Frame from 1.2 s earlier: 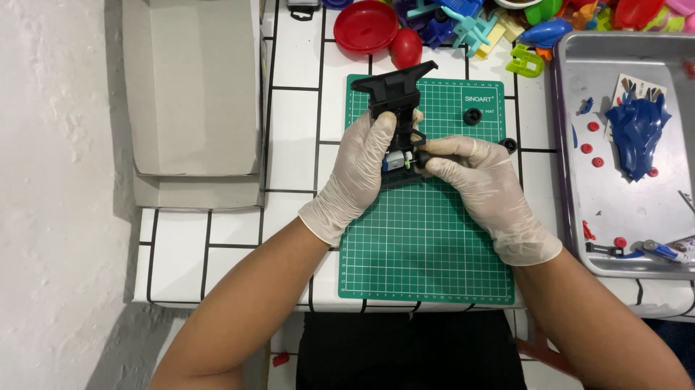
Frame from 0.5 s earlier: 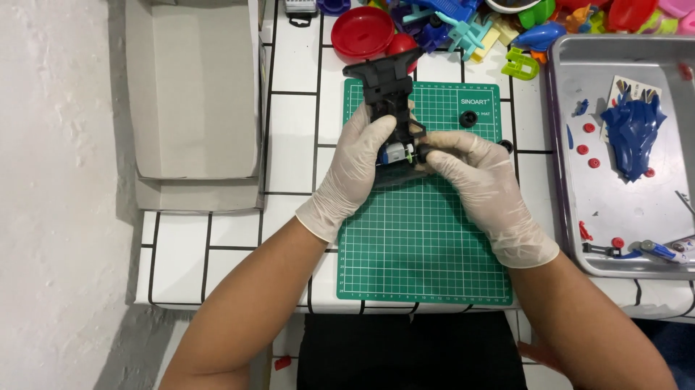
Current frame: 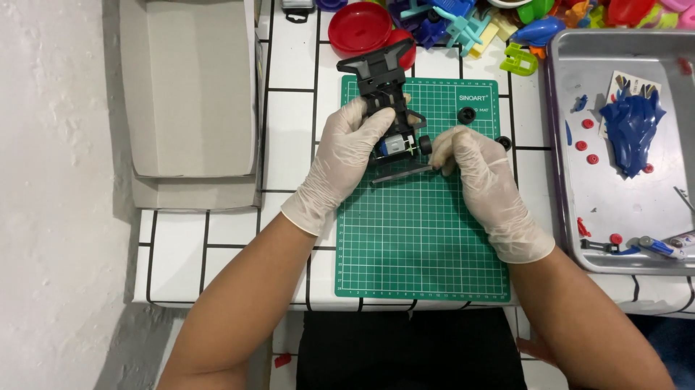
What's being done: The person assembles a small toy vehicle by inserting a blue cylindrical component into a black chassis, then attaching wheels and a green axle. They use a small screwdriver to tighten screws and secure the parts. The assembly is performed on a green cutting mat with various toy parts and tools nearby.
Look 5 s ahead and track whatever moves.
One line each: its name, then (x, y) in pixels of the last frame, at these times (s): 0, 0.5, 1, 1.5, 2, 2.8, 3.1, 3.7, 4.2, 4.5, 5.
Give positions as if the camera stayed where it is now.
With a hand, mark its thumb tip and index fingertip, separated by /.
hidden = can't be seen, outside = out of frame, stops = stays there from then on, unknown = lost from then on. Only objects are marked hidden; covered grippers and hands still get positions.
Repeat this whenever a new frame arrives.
black toy car chassis: (389, 115) (389, 114) (395, 119) (401, 126) (409, 139) (412, 147) (414, 147) (413, 152) (418, 163) (417, 165) (415, 158)
left hand: (410, 112)/(415, 94) (412, 111)/(416, 94) (418, 114)/(421, 98) (425, 122)/(426, 105) (421, 129)/(428, 123) (424, 137)/(428, 119) (424, 137)/(426, 113) (425, 148)/(431, 119) (431, 164)/(437, 133) (434, 165)/(441, 137) (425, 147)/(430, 125)
right hand: (455, 130)/(429, 160) (458, 131)/(432, 147) (444, 140)/(432, 150) (450, 141)/(439, 133) (434, 151)/(431, 124) (436, 146)/(426, 123) (438, 145)/(426, 123) (445, 142)/(445, 112) (434, 144)/(440, 128) (429, 144)/(439, 129) (434, 139)/(439, 122)

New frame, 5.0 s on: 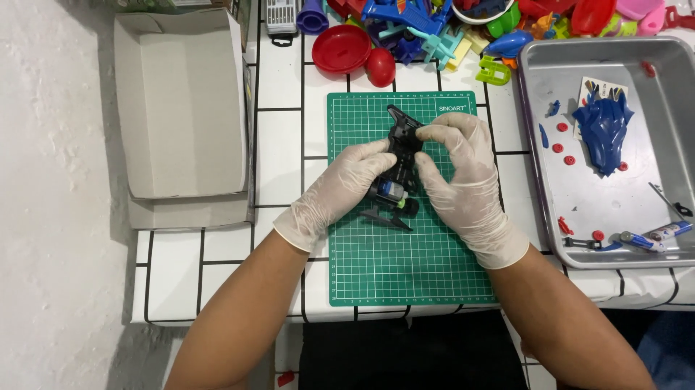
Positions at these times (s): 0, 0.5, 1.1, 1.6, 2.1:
left hand: (406, 158)/(412, 137) (405, 176)/(415, 142) (403, 168)/(413, 133) (398, 165)/(408, 135) (397, 166)/(417, 148)
right hand: (415, 150)/(418, 134) (398, 163)/(401, 153) (402, 159)/(404, 148) (400, 159)/(404, 147) (407, 153)/(404, 146)

